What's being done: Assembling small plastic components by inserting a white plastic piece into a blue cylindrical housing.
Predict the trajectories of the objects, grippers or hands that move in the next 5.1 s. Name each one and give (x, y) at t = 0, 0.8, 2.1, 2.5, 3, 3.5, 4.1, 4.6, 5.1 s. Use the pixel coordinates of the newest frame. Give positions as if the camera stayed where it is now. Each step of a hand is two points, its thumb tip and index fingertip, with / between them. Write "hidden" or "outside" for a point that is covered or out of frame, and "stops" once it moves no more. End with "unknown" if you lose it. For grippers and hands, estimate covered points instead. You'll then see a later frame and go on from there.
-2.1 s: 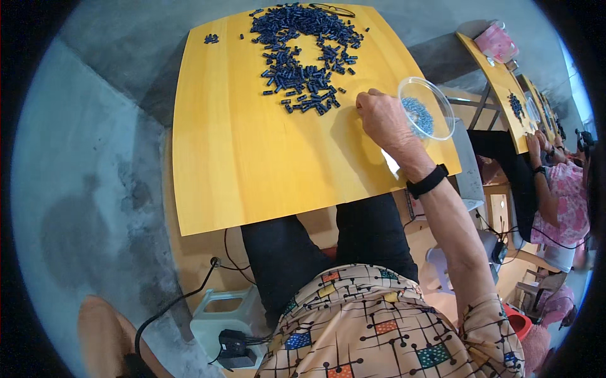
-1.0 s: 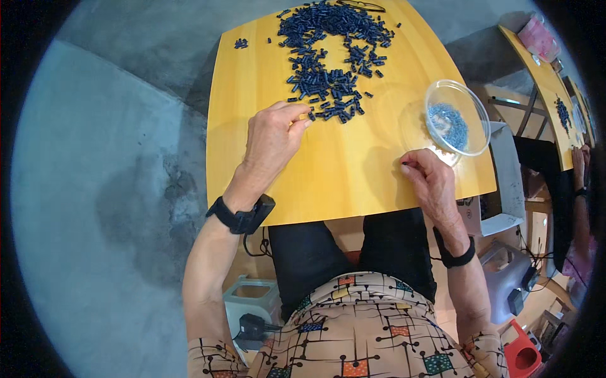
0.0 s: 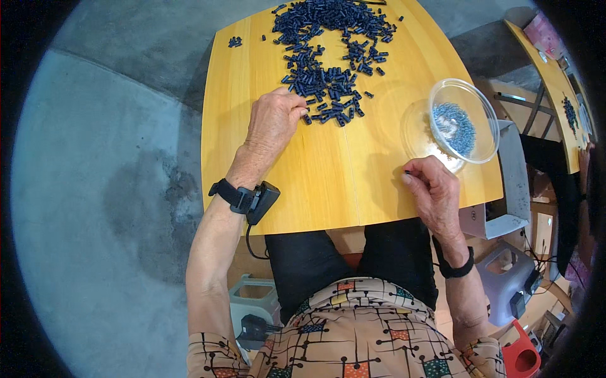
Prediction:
dark blue plastic plunger: (407, 172) (403, 166) (398, 165) (398, 164) (396, 163) (398, 170) stops
dark blue cylindrical housing: hidden hidden (297, 168) (294, 178) (306, 191) (321, 200) (339, 190) (343, 193) (344, 193)
left hand: (302, 110)/(301, 105) (285, 136)/(286, 129) (294, 171)/(295, 166) (292, 182)/(292, 171) (308, 195)/(308, 185) (319, 204)/(320, 194) (338, 194)/(339, 185) (342, 198)/(342, 188) (343, 198)/(345, 191)
right hand: (409, 178)/(412, 170) (406, 168)/(404, 164) (403, 167)/(405, 162) (403, 167)/(405, 163) (402, 165)/(402, 163) (417, 184)/(418, 167) (453, 120)/(448, 115) (449, 122)/(449, 117) (478, 100)/(469, 108)

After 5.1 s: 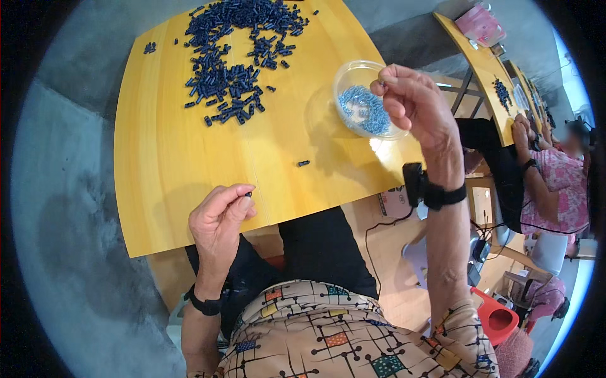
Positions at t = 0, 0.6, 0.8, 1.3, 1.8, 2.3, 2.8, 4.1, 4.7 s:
dark blue cylindrical housing: (248, 194) (295, 246) (300, 270) (313, 326) (312, 322) (320, 318) (327, 322) (330, 331) (301, 321)
small light blue spring insert: (383, 83) (363, 166) (362, 208) (356, 311) (340, 317) (341, 310) (333, 314) hidden (304, 318)
left hand: (248, 199)/(250, 191) (294, 252)/(294, 237) (298, 275)/(299, 262) (316, 331)/(308, 322) (307, 325)/(303, 320) (316, 322)/(316, 315) (323, 324)/(323, 317) (330, 332)/(328, 327) (297, 324)/(297, 317)
right hand: (389, 79)/(379, 88) (377, 156)/(350, 144) (374, 200)/(353, 198) (375, 313)/(354, 301) (356, 315)/(336, 310) (352, 312)/(333, 288) (343, 314)/(322, 294) (331, 321)/(313, 296) (311, 312)/(280, 301)

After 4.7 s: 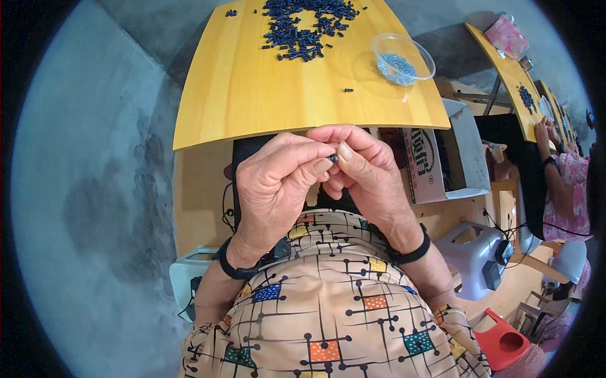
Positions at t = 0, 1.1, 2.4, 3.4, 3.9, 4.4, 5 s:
dark blue plastic plunger: (348, 90) hidden (308, 160) (305, 169) (308, 172) (308, 183) (305, 193)
dark blue cylindrical housing: (332, 158) (299, 146) (298, 161) (300, 171) (298, 173) (300, 185) (292, 191)
small light blue spring insert: (335, 157) (300, 145) hidden hidden hidden hidden hidden
left hand: (327, 163)/(330, 150) (294, 150)/(299, 140) (294, 166)/(288, 149) (295, 172)/(290, 159) (287, 174)/(286, 164) (295, 187)/(289, 173) (295, 191)/(281, 170)
right hand: (344, 142)/(317, 139) (346, 82)/(348, 84) (316, 158)/(309, 146) (309, 172)/(311, 160) (316, 167)/(305, 160) (315, 176)/(309, 173) (312, 187)/(301, 181)

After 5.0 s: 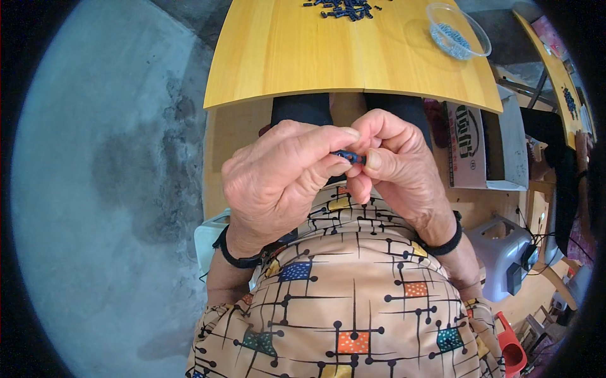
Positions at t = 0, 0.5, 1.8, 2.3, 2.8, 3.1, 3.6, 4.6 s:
dark blue plastic plunger: (361, 160) (359, 159) (374, 134) (377, 108) (375, 105) (375, 103) (373, 100) (377, 123)
dark blue cylindrical housing: (346, 156) (344, 152) (372, 130) (375, 106) (384, 105) (377, 100) (366, 93) (367, 124)
left hand: (349, 157)/(335, 130) (340, 150)/(331, 128) (354, 120)/(369, 125) (356, 96)/(369, 106) (362, 96)/(377, 110) (365, 104)/(381, 110) (353, 93)/(370, 109) (356, 127)/(362, 135)
right hand: (370, 154)/(357, 146) (366, 156)/(356, 146) (380, 132)/(347, 110) (384, 108)/(348, 88) (392, 103)/(348, 92) (391, 102)/(348, 90) (395, 91)/(341, 87) (375, 122)/(378, 114)

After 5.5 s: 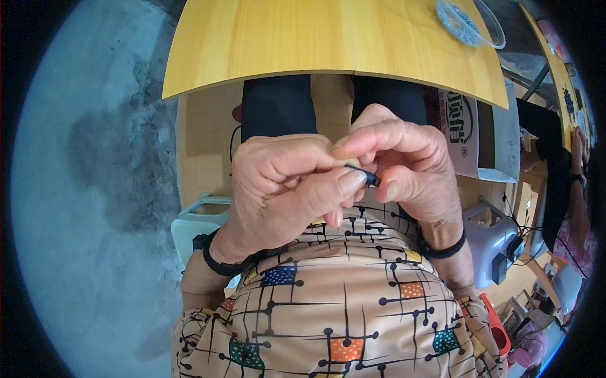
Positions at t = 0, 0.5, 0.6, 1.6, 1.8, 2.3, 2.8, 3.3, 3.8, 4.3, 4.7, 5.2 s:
dark blue plastic plunger: (375, 181) (362, 160) (365, 156) (392, 108) (399, 102) (411, 88) (420, 79) (425, 83) hidden hidden hidden hidden
dark blue cylindrical housing: (362, 175) (348, 135) (345, 130) (377, 80) (377, 77) (399, 74) (416, 72) (421, 80) (414, 69) hidden hidden hidden
left hand: (353, 180)/(364, 178) (352, 143)/(365, 145) (351, 139)/(365, 142) (369, 85)/(391, 106) (372, 88)/(396, 96) (361, 51)/(364, 87) (394, 55)/(400, 89) (402, 69)/(420, 78) (406, 74)/(416, 98) (356, 24)/(358, 15) outside outside
right hand: (377, 193)/(352, 140) (361, 185)/(334, 117) (355, 178)/(336, 114) (374, 136)/(342, 74) (374, 119)/(344, 78) (372, 51)/(351, 53) (434, 70)/(376, 62) (452, 74)/(378, 67) (438, 73)/(395, 72) (526, 126)/(526, 117) (517, 155)/(504, 142) (279, 368)/(239, 357)

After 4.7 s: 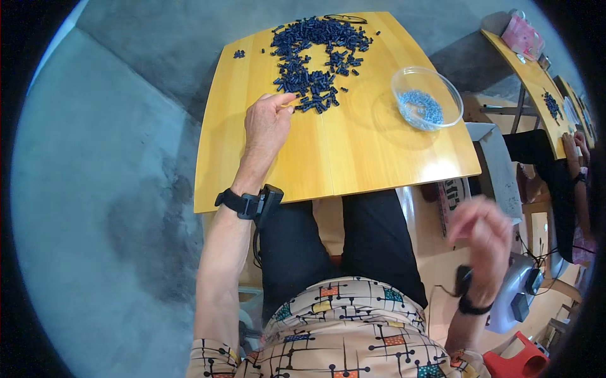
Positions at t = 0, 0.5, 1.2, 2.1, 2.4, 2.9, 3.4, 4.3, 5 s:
dark blue plastic plunger: (344, 90) (344, 90) hidden hidden hidden hidden (298, 125) hidden (285, 137)
dark blue cylindrical housing: (294, 110) (294, 110) (294, 110) (294, 110) (294, 110) (303, 119) (309, 125) (313, 128) (328, 151)
left hand: (292, 111)/(294, 100) (288, 106)/(291, 99) (345, 91)/(348, 84) (284, 109)/(285, 105) (289, 106)/(290, 97) (298, 122)/(297, 116) (301, 132)/(300, 122) (309, 129)/(307, 125) (326, 155)/(334, 149)
right hand: (475, 225)/(465, 216) outside (256, 371)/(241, 359) (311, 333)/(303, 323) (347, 242)/(348, 235) (365, 247)/(363, 242) (374, 233)/(372, 226) (421, 102)/(418, 98) (418, 105)/(421, 104)

